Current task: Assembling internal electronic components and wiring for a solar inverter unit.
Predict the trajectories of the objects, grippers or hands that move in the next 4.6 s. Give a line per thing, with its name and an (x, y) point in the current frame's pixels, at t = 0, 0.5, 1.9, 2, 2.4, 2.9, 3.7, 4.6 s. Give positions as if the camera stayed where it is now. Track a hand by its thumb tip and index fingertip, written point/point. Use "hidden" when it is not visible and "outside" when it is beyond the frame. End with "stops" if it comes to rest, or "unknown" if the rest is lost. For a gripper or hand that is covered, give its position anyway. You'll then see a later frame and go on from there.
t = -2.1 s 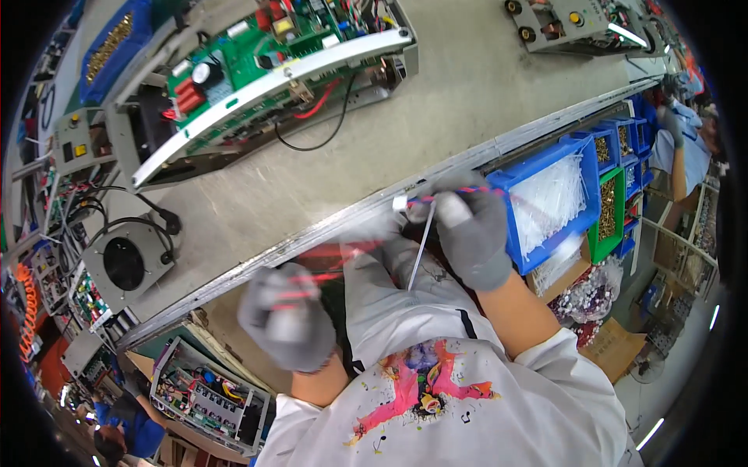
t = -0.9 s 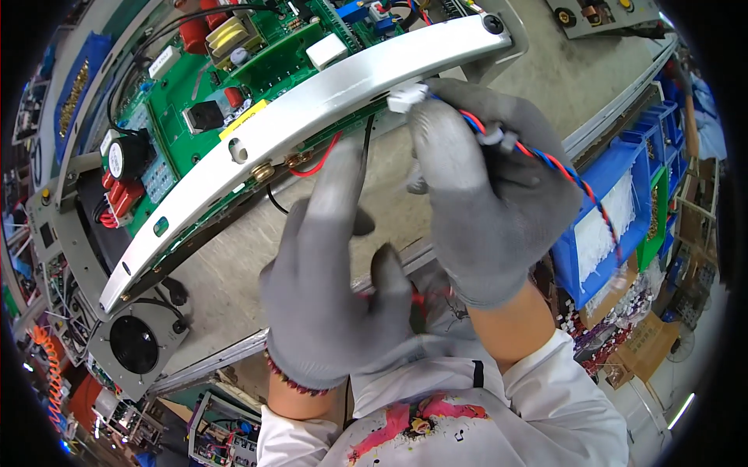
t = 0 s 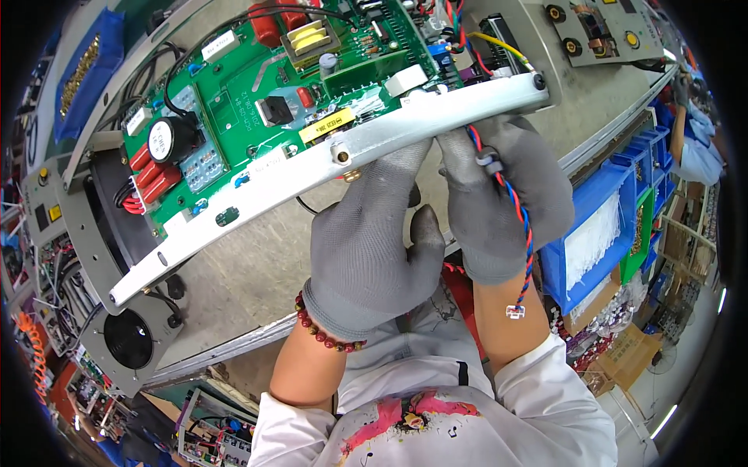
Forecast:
red and blue twisted wire harness: (514, 201) (485, 210) (386, 234) (367, 244) (342, 251) (372, 249) (283, 304) (289, 231)
red and black twisted wire harness: (453, 269) (443, 231) hidden hidden (448, 195) (408, 255) (342, 344) (348, 388)
left hand: (412, 215)/(410, 127) (410, 185)/(415, 119) (367, 172)/(361, 125) (357, 174)/(347, 124) (340, 154)/(326, 130) (358, 176)/(337, 131) (317, 313)/(316, 293) (327, 357)/(340, 333)
right hand: (441, 131)/(459, 119) (444, 155)/(451, 125) (431, 151)/(435, 122) (455, 140)/(445, 118) (423, 113)/(401, 125) (421, 122)/(396, 142) (449, 218)/(443, 205) (392, 137)/(407, 119)

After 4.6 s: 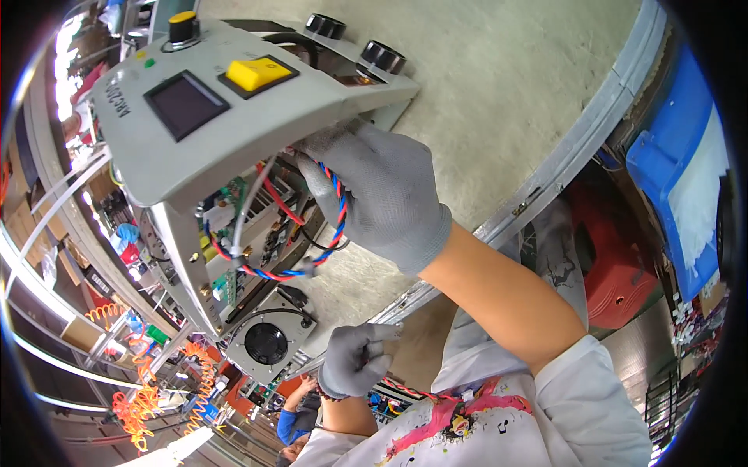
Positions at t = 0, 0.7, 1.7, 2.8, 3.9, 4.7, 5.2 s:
red and blue twisted wire harness: (316, 262) (398, 235) hidden hidden hidden hidden hidden
red and black twisted wire harness: (397, 386) hidden (190, 178) (194, 195) (227, 145) (230, 185) (236, 189)
left hand: (384, 357)/(395, 336) (102, 336)/(91, 310) (230, 120)/(237, 100) (213, 88)/(236, 69) (237, 73)/(263, 67) (249, 119)/(271, 106) (256, 122)/(281, 103)
right hand: (318, 168)/(309, 149) (342, 158)/(337, 147) (394, 229)/(405, 209) (203, 87)/(196, 83) (251, 71)/(264, 66) (253, 116)/(263, 117) (252, 99)/(257, 92)

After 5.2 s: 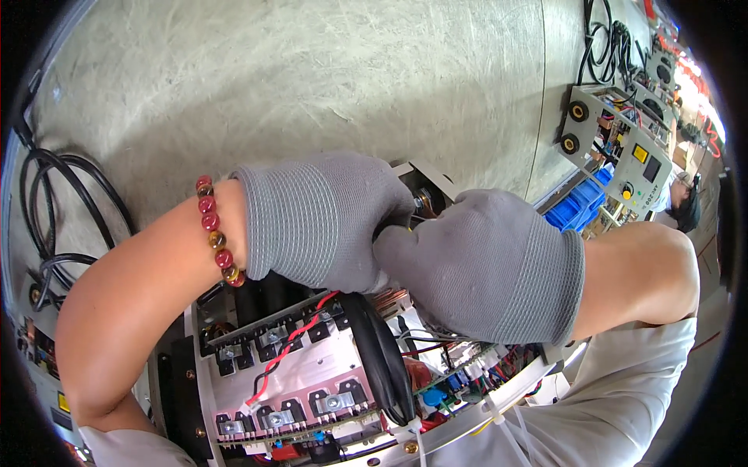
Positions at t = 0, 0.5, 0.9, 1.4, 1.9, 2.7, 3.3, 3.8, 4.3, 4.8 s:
red and blue twisted wire harness: hidden hidden (409, 323) (398, 327) (404, 331) (403, 328) (407, 326) (404, 283) stops
red and black twisted wire harness: (294, 336) (263, 318) (235, 309) (285, 296) hidden hidden hidden hidden hidden outside
left hand: (374, 272)/(373, 238) (396, 271)/(406, 241) (380, 283)/(398, 270) (385, 281)/(405, 277) (391, 284)/(415, 283) (383, 288)/(412, 282) (394, 281)/(419, 232) (395, 292)/(407, 235) (386, 291)/(397, 218) outside
right hand: (425, 275)/(419, 261) (432, 266)/(435, 246) (475, 257)/(475, 227) (549, 277)/(538, 247) (526, 294)/(511, 275) (524, 323)/(499, 309) (515, 317)/(488, 311) (504, 312)/(478, 308) (513, 327)/(489, 313) (479, 456)/(478, 450)

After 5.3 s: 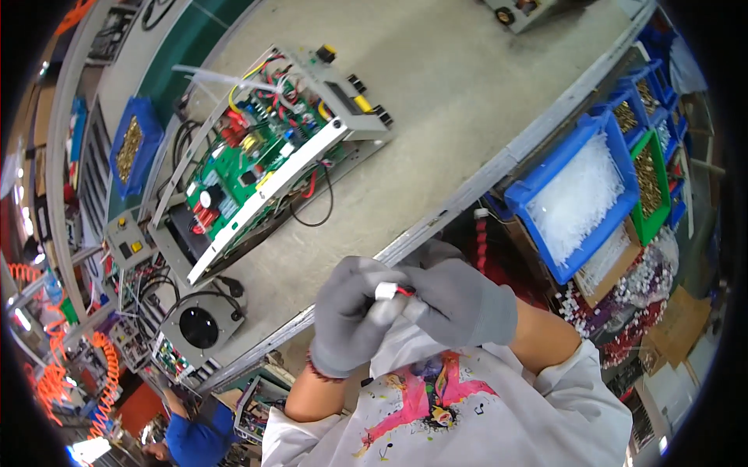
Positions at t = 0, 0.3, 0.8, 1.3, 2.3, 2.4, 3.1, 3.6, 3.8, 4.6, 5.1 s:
red and black twisted wire harness: (409, 292) (420, 299) (432, 228) (401, 222) (301, 187) (301, 187) (300, 188) (303, 191) (304, 200) (287, 285) (316, 278)
left hand: (392, 303)/(381, 278) (432, 313)/(426, 276) (375, 276)/(376, 261) (287, 210)/(281, 214) (306, 182)/(266, 126) (305, 183)/(267, 127) (278, 192)/(289, 129) (266, 188)/(282, 141) (266, 192)/(279, 150) (278, 216)/(270, 165) (284, 217)/(269, 162)
right hand: (404, 299)/(402, 289) (489, 231)/(471, 259) (476, 214)/(490, 179) (425, 214)/(418, 205) (318, 181)/(306, 173) (319, 181)/(306, 173) (307, 195)/(299, 179) (311, 198)/(304, 182) (313, 209)/(304, 186) (357, 316)/(347, 307) (343, 192)/(337, 178)

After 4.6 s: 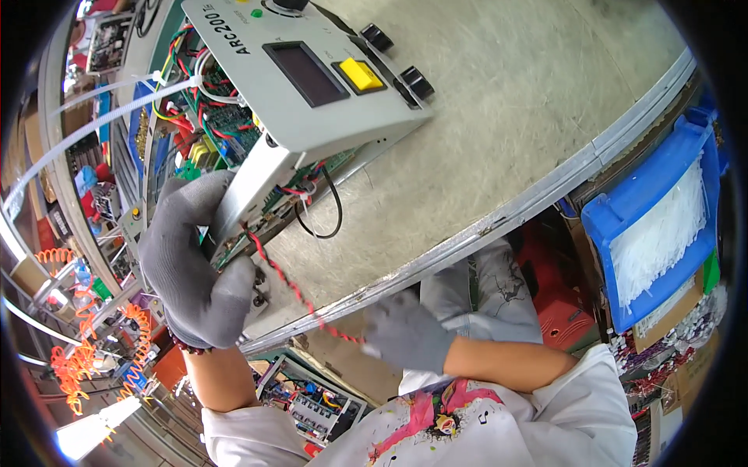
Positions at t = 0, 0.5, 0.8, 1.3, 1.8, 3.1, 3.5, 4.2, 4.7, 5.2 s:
red and black twisted wire harness: (298, 294) (323, 297) (350, 252) hidden hidden hidden (298, 107) (291, 111) (277, 100) hidden
left hand: (241, 261)/(227, 184) (244, 268)/(224, 181) (112, 171)/(123, 133) (296, 104)/(317, 82) (287, 91)/(303, 90) (290, 130)/(297, 122) (296, 124)/(306, 123) (288, 128)/(289, 117) (288, 120)/(287, 119) (162, 299)/(155, 276)
right hand: (377, 335)/(366, 324) (367, 186)/(359, 167) (358, 164)/(350, 140) (346, 156)/(338, 127) (324, 137)/(318, 106) (326, 171)/(326, 158) (329, 162)/(323, 134) (323, 166)/(311, 137) (321, 149)/(329, 149) (411, 215)/(392, 200)

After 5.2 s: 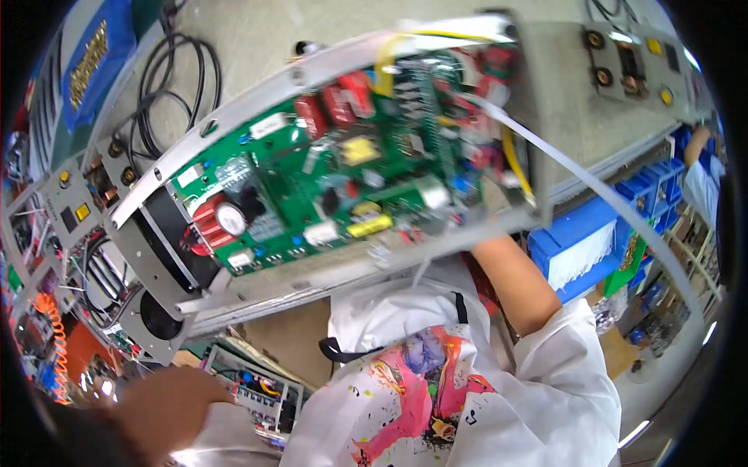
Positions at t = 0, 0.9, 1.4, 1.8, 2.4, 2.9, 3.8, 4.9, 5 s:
white cable tie: hidden hidden hidden (511, 312) (479, 274) (432, 223) (437, 240) (378, 232) (400, 245)
left hand: (171, 330)/(139, 291) (352, 224)/(349, 204) (451, 322)/(443, 317) (488, 328)/(491, 312) (424, 249)/(370, 240) (378, 253)/(361, 226) (339, 236)/(364, 197) (388, 252)/(391, 229) (381, 245)/(391, 229)
right hand: (410, 218)/(393, 202) (586, 255)/(592, 249) (614, 312)/(615, 305) (504, 341)/(510, 325) (572, 303)/(562, 293) (470, 239)/(469, 234) (432, 251)/(438, 244) (411, 258)/(407, 250) (418, 264)/(409, 249)

